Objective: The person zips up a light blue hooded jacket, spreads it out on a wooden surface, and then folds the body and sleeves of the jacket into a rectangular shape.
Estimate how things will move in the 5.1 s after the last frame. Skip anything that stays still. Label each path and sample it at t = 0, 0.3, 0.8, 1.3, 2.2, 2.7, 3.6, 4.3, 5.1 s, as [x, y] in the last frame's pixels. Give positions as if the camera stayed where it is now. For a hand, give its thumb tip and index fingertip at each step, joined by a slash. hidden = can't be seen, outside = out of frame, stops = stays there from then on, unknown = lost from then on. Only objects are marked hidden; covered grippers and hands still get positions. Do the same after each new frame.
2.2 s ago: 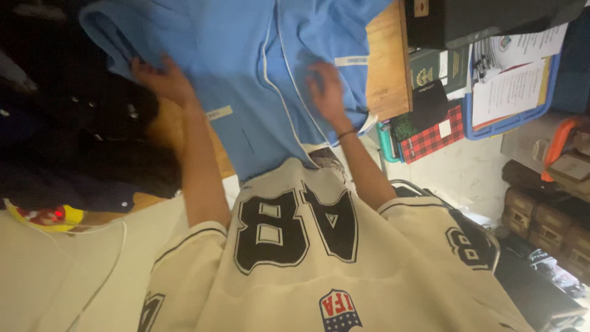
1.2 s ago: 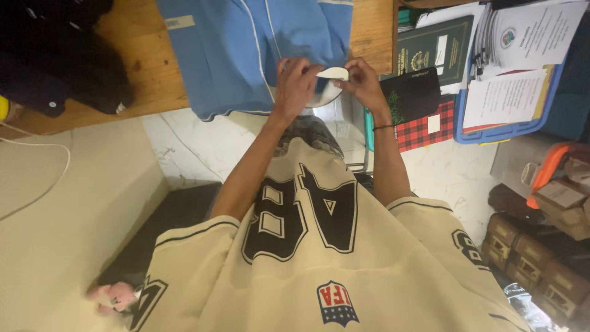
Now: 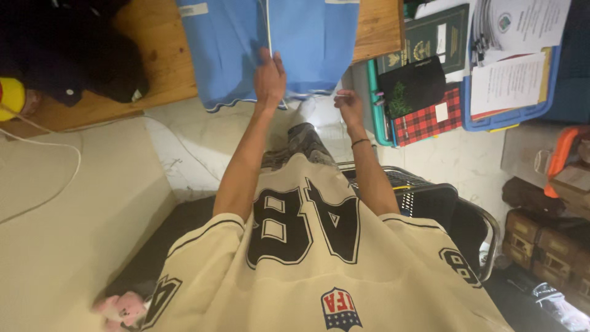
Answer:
light blue zip-up jacket: [267, 14] outside [258, 3] [244, 18] [261, 2] [265, 15] [268, 24] [268, 48] [259, 59]
left hand: [279, 52]/[268, 51] [284, 53]/[272, 58] outside outside [298, 11]/outside [295, 12]/outside [269, 91]/[252, 63] [242, 94]/[246, 101] [259, 86]/[259, 93]
right hand: [335, 100]/[337, 92] [349, 62]/[352, 57] outside outside outside outside [297, 80]/[303, 73] [293, 91]/[293, 92] [269, 78]/[269, 81]

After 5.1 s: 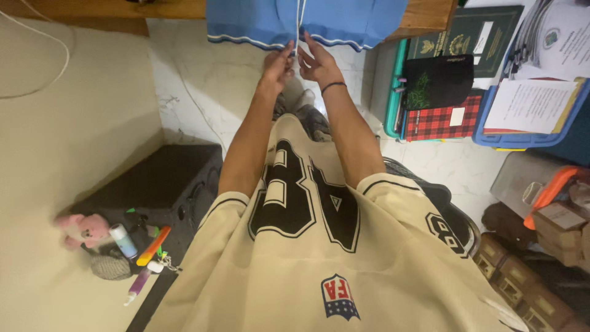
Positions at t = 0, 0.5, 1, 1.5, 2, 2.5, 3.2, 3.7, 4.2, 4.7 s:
left hand: [293, 44]/[290, 52] [301, 51]/[300, 50] [307, 33]/[303, 33] [308, 30]/[307, 30] [309, 33]/[306, 31] [307, 30]/[304, 29] [313, 41]/[305, 49] [320, 44]/[319, 33] [309, 30]/[311, 31] [303, 14]/[301, 9]
right hand: [306, 36]/[305, 40] [317, 34]/[317, 40] [322, 43]/[322, 44] [321, 39]/[323, 45] [321, 36]/[322, 39] [319, 35]/[319, 37] [320, 35]/[324, 41] [322, 36]/[323, 39] [316, 38]/[317, 39] [311, 51]/[313, 60]

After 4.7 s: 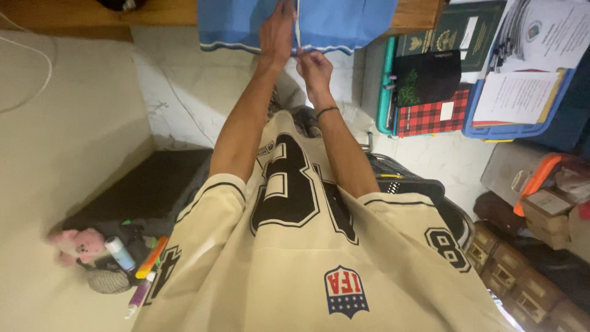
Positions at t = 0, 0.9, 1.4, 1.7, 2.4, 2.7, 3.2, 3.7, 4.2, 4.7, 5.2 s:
light blue zip-up jacket: [298, 9] outside outside outside outside outside outside outside outside outside outside
left hand: [292, 13]/[290, 8] [310, 31]/[308, 28] outside outside outside outside outside outside outside outside outside
right hand: [301, 50]/[304, 59] [302, 57]/[314, 59] [307, 20]/[324, 29] [313, 23]/[320, 27] outside outside outside outside outside outside outside

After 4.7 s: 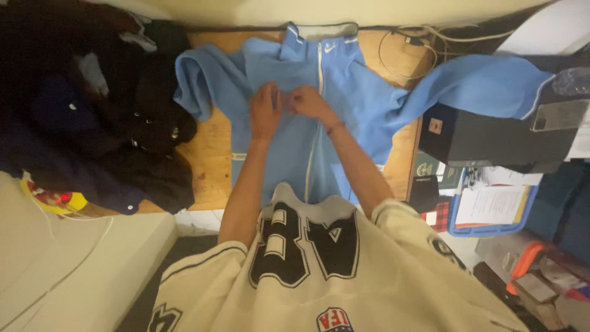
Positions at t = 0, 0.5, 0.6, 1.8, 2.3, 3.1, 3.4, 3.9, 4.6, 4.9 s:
light blue zip-up jacket: [316, 129] [320, 125] [319, 122] [323, 111] [310, 104] [292, 91] [303, 103] [318, 102] [331, 84] [330, 85]
left hand: [279, 93]/[274, 81] [284, 121]/[279, 94] [283, 122]/[280, 96] [297, 143]/[297, 126] [290, 150]/[277, 125] [274, 156]/[260, 142] [251, 153]/[231, 144] [258, 167]/[247, 158] [303, 141]/[298, 120] [290, 124]/[282, 114]
right hand: [290, 93]/[291, 86] [332, 57]/[342, 43] [327, 60]/[336, 47] [255, 136]/[261, 137] [358, 149]/[370, 135] [354, 153]/[366, 153] [354, 165]/[358, 160] [373, 156]/[385, 144] [340, 126]/[343, 112] [323, 114]/[325, 97]

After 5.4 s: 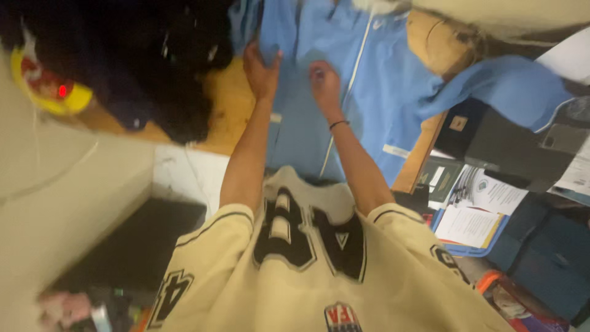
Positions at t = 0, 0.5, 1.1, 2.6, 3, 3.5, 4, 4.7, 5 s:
light blue zip-up jacket: [346, 97] [363, 109] [364, 109] [366, 112] [368, 114] [363, 112] [370, 123] [357, 135] [353, 137]
left hand: [281, 53]/[258, 43] [282, 44]/[279, 48] [279, 50]/[276, 47] [288, 61]/[289, 58] [290, 67]/[283, 62] [319, 94]/[324, 80] [296, 103]/[306, 94] [278, 64]/[268, 57] [275, 69]/[263, 64]
right hand: [311, 70]/[312, 65] [333, 22]/[334, 24] [345, 18]/[354, 6] [325, 33]/[323, 36] [339, 39]/[338, 30] [305, 85]/[344, 37] [339, 76]/[357, 52] [387, 126]/[418, 121] [362, 159]/[370, 134]

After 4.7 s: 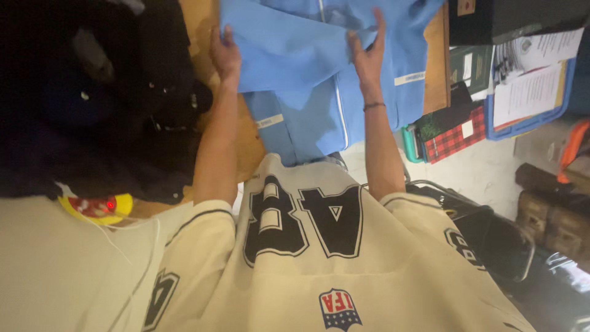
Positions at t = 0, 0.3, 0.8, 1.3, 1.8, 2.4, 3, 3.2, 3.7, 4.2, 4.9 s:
light blue zip-up jacket: [332, 60] [330, 64] [326, 55] [318, 53] [301, 44] [279, 45] [298, 37] [305, 32] [313, 32] [289, 41] [268, 56]
left hand: [227, 24]/[217, 23] [227, 31]/[216, 33] [242, 50]/[215, 30] [231, 57]/[211, 44] [196, 48]/[166, 39] [236, 43]/[221, 13] [260, 44]/[254, 14] [264, 40]/[258, 9] [281, 46]/[275, 15] [285, 74]/[273, 22] [339, 24]/[337, 3]
right hand: [356, 34]/[388, 12] [347, 82]/[345, 53] [355, 34]/[366, 40] [344, 80]/[356, 47] [353, 66]/[353, 50] [285, 49]/[291, 27] [307, 48]/[314, 29] [337, 52]/[346, 34] [334, 52]/[345, 30] [336, 48]/[351, 25] [367, 60]/[367, 53]

